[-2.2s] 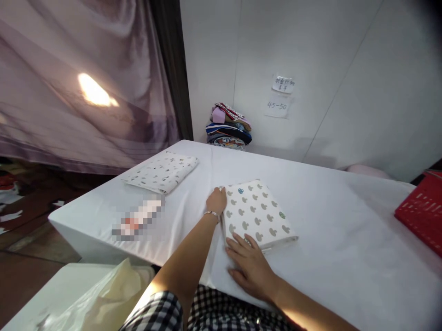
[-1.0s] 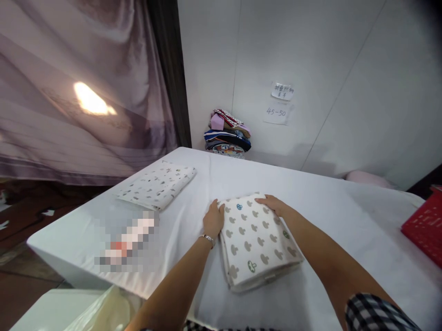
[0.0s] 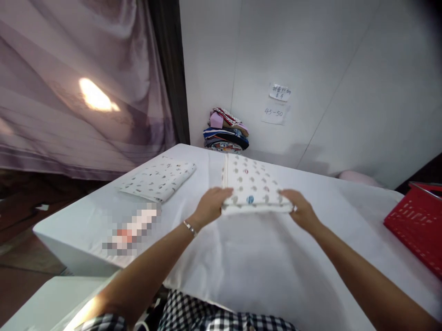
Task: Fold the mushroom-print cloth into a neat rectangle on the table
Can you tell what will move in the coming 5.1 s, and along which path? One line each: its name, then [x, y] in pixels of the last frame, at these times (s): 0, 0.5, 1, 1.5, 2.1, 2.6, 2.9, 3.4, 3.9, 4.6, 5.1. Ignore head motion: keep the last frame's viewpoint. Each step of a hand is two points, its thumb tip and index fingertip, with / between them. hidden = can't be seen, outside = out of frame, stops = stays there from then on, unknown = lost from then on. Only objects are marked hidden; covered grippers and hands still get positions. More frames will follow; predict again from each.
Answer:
white mushroom-print cloth: [252, 185] [246, 205] [248, 207] stops
left hand: [224, 203]/[233, 194] [222, 224]/[221, 216] [223, 229]/[223, 225] [224, 218]/[223, 225] [226, 211]/[222, 210] [232, 199]/[227, 200] [226, 198]/[224, 201] [231, 208]/[227, 212] [230, 211]/[223, 217] [222, 225]/[218, 231] [227, 233]/[223, 234]
right hand: [286, 206]/[280, 196] [258, 227]/[251, 217] [239, 225]/[232, 222] [236, 231]/[228, 223] [251, 220]/[251, 211] [250, 221]/[249, 211] [251, 222]/[249, 214] [261, 219]/[260, 212] [269, 219]/[267, 214] stops

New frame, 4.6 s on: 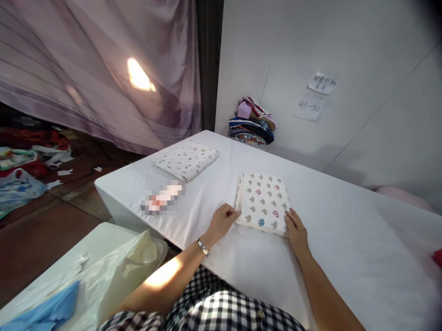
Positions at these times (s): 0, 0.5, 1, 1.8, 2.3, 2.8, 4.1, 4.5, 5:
left hand: [238, 212]/[234, 217] [243, 220]/[238, 221] [239, 216]/[236, 219] [241, 211]/[240, 208] [241, 202]/[241, 198] [249, 189]/[241, 181] [246, 179]/[243, 181] stops

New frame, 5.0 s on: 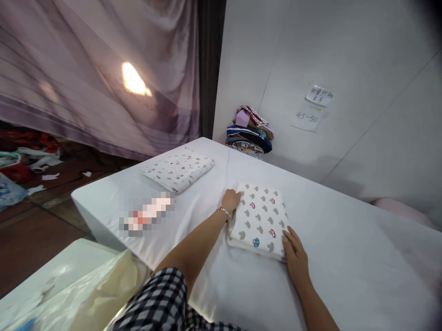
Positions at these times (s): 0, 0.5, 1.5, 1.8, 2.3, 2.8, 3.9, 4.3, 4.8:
left hand: [240, 192]/[237, 196] [239, 187]/[238, 191] [238, 207]/[235, 211] [239, 211]/[236, 214] [235, 220]/[232, 223] [235, 221]/[232, 225] stops
right hand: [284, 239]/[283, 232] [284, 240]/[283, 232] [285, 239]/[282, 232] [285, 239]/[282, 232] [285, 240]/[282, 233] [261, 219]/[257, 211] [243, 189]/[241, 189] [241, 189]/[238, 189] [241, 190]/[236, 187]

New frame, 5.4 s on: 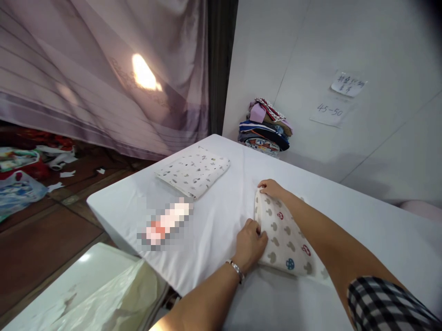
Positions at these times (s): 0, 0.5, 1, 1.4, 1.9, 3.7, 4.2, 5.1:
white mushroom-print cloth: [287, 234] [286, 233] [285, 231] [290, 228] [293, 228] [305, 255] [308, 249] [313, 251]
left hand: [261, 234]/[260, 235] [260, 234]/[263, 220] [260, 233]/[262, 219] [260, 230]/[263, 220] [265, 230]/[267, 219] [301, 297]/[304, 289] [273, 222]/[265, 216] [287, 219]/[284, 205]
right hand: [261, 192]/[257, 189] [262, 194]/[261, 187] [251, 197]/[255, 189] [264, 251]/[262, 227] [286, 266]/[288, 240] [327, 276]/[322, 254] [285, 295]/[282, 265] [284, 298]/[274, 271]

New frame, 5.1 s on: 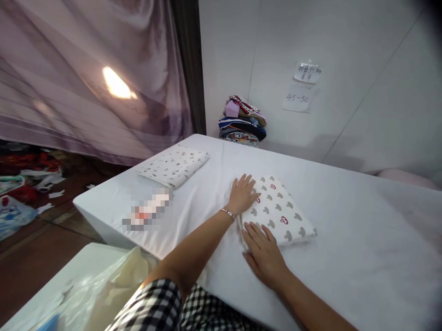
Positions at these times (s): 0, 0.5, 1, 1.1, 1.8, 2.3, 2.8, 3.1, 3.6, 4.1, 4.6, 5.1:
white mushroom-print cloth: [274, 212] [273, 212] [266, 215] [266, 216] [268, 212] [270, 218] [273, 222] [275, 222] [310, 263] [270, 220] stops
left hand: [254, 192]/[252, 182] [255, 194]/[252, 184] [255, 194]/[253, 184] [254, 194]/[252, 184] [234, 214]/[243, 206] [239, 250]/[261, 231] [246, 271]/[256, 233] [245, 254]/[255, 233] [261, 209]/[261, 197] [248, 203]/[239, 196] [244, 205]/[238, 195] [250, 207]/[243, 209]
right hand: [250, 251]/[240, 232] [256, 225]/[251, 206] [263, 187]/[268, 180] [266, 189]/[270, 181] [308, 232]/[306, 220] [308, 227]/[306, 215] [314, 223]/[311, 212] [318, 223]/[315, 211] [438, 220]/[403, 224] [305, 225]/[307, 216] [296, 224]/[298, 216] [299, 226]/[301, 218]

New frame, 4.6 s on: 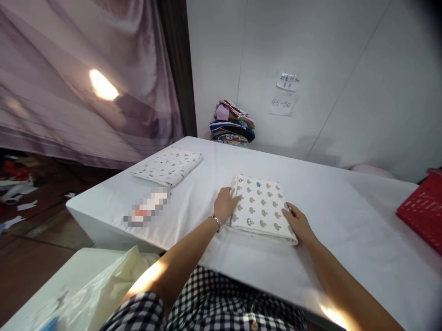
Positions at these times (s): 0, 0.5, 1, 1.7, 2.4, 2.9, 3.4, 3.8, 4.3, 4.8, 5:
left hand: [238, 197]/[232, 189] [244, 198]/[238, 200] [234, 196]/[230, 202] [239, 178]/[235, 187] [242, 181]/[236, 184] [237, 198]/[233, 193] [236, 203]/[227, 198] [237, 206]/[231, 198] [234, 205]/[226, 201] [234, 213]/[228, 198] [234, 216]/[228, 198]
right hand: [283, 209]/[285, 204] [285, 211]/[287, 205] [284, 212]/[285, 206] [281, 212]/[282, 205] [282, 212]/[282, 203] [284, 213]/[283, 204] [285, 220]/[286, 211] [285, 226]/[287, 214] [284, 239]/[285, 223] [285, 240]/[283, 223] [285, 238]/[281, 222]

